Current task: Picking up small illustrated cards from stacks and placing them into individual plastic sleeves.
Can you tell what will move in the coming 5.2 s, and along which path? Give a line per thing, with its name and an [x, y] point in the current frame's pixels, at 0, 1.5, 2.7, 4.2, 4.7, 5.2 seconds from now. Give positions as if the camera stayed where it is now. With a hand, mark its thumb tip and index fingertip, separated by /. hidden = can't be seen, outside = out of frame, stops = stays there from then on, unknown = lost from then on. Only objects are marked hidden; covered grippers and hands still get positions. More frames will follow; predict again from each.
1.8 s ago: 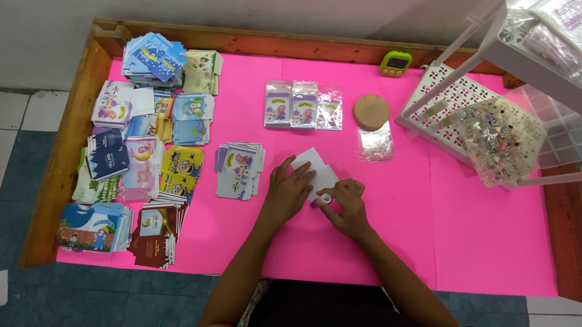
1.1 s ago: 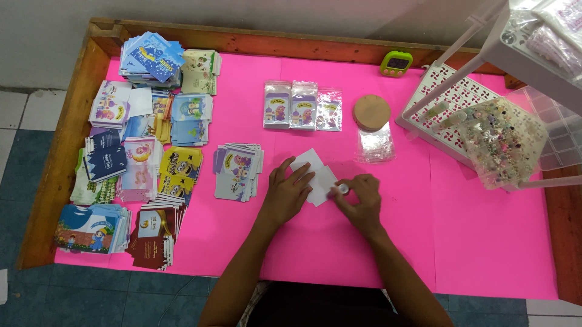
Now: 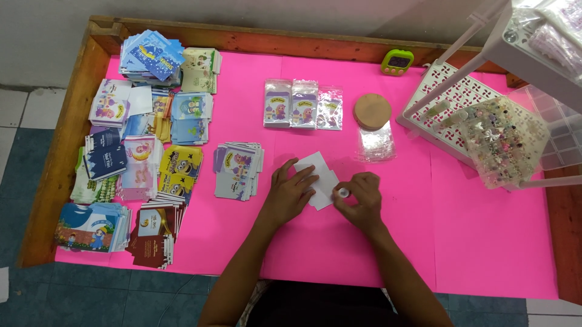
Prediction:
purple glue stick: [340, 193] [343, 175] [337, 196] [343, 193] [347, 184] [341, 175]
right hand: [333, 190]/[338, 190] [341, 175]/[344, 170] [331, 192]/[334, 191] [338, 187]/[341, 188] [345, 179]/[348, 179] [340, 175]/[342, 170]

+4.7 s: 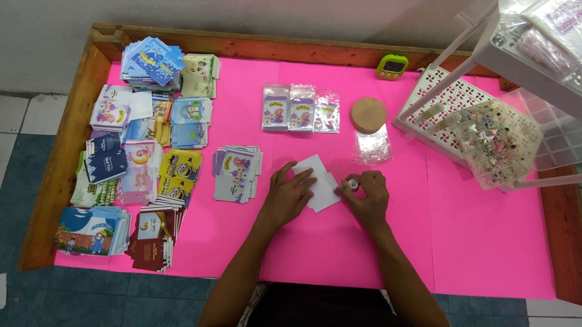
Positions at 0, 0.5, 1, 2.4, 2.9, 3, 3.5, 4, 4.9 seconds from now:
purple glue stick: [346, 186] [340, 178] [331, 200] [347, 186] [342, 177] [340, 177] [329, 202] [326, 204] [344, 181]
right hand: [344, 181]/[347, 181] [339, 178]/[341, 173] [327, 198]/[328, 196] [346, 181]/[348, 181] [342, 178]/[344, 172] [340, 177]/[342, 171] [327, 197]/[329, 197] [324, 198]/[325, 197] [343, 177]/[347, 175]

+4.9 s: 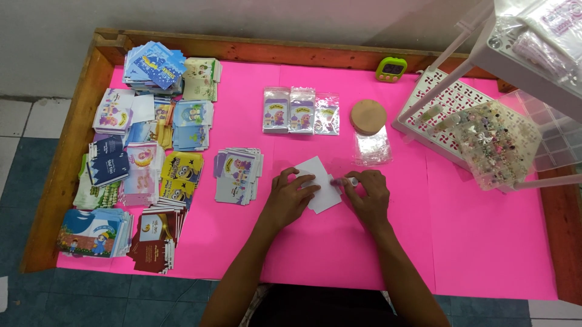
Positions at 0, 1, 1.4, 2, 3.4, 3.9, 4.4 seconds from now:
purple glue stick: [344, 183] [341, 195] [337, 199] [347, 183] [345, 178] [334, 200] [326, 204]
right hand: [343, 178]/[347, 176] [339, 189]/[342, 190] [332, 192]/[336, 192] [346, 178]/[350, 177] [346, 174]/[349, 172] [330, 193]/[333, 192] [323, 196]/[327, 196]

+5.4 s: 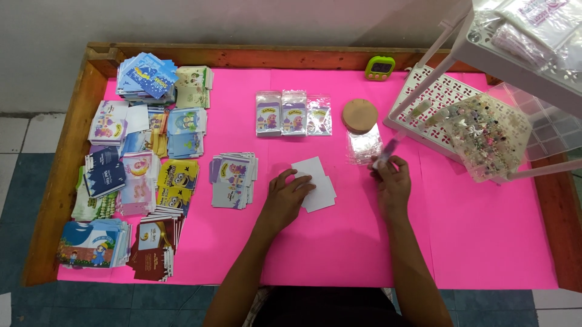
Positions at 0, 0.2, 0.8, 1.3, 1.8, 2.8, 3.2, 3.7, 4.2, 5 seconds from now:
purple glue stick: [386, 153] [396, 153] [397, 160] stops
left hand: [304, 194]/[311, 187] [313, 200]/[313, 186] [315, 208]/[314, 190] [310, 196]/[306, 197] [310, 204]/[306, 200] [301, 211]/[308, 199] [302, 210]/[309, 199] [301, 209]/[309, 203] [301, 206]/[310, 196] [302, 206]/[312, 201]
right hand: [379, 164]/[390, 158] [386, 161]/[401, 154] [389, 170]/[420, 154] [316, 203]/[318, 191] [324, 204]/[326, 199] [311, 211]/[318, 216] [314, 209]/[322, 215] [339, 203]/[346, 210] [310, 209]/[317, 215] [335, 199]/[343, 206]

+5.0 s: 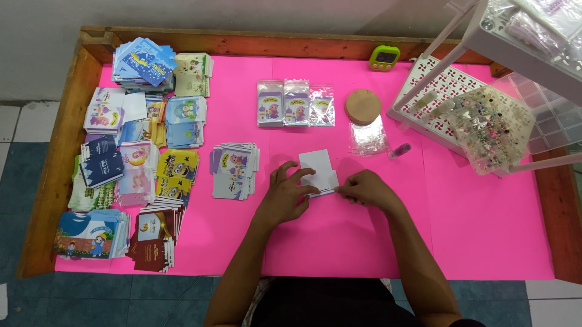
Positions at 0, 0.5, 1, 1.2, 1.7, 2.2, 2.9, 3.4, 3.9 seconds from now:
white paper envelope card: [318, 174] [318, 173] [312, 182] stops
left hand: [305, 198]/[315, 193] [303, 197]/[318, 185] [330, 204]/[324, 187] [331, 201]/[326, 188] [328, 192]/[323, 175] [327, 190]/[321, 175] [331, 192]/[320, 174] stops
right hand: [339, 191]/[346, 198] [339, 191]/[348, 197] [335, 185]/[338, 171] [336, 185]/[334, 170] [335, 186]/[333, 181] [325, 167]/[329, 177] [330, 175]/[334, 181] [337, 178]/[343, 182] [326, 172]/[334, 177]

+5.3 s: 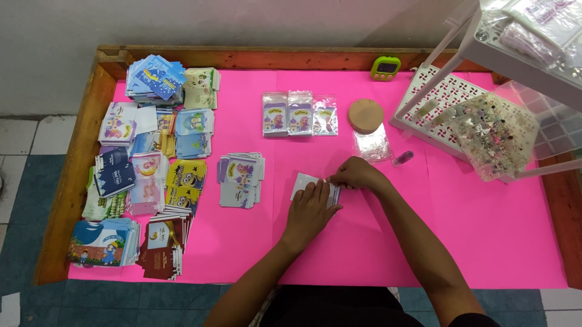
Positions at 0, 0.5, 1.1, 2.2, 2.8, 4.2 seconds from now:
white paper envelope card: [316, 192] [317, 195] [316, 195] [319, 201] [322, 210] [324, 211]
left hand: [343, 207]/[327, 186] [339, 204]/[327, 186] [340, 205]/[331, 187] [337, 204]/[326, 185] [325, 192]/[324, 186] [322, 194]/[320, 193]
right hand: [334, 182]/[340, 186] [345, 183]/[354, 188] [346, 188]/[353, 193] [337, 193]/[340, 182] [331, 197]/[330, 188] [328, 196]/[324, 192]

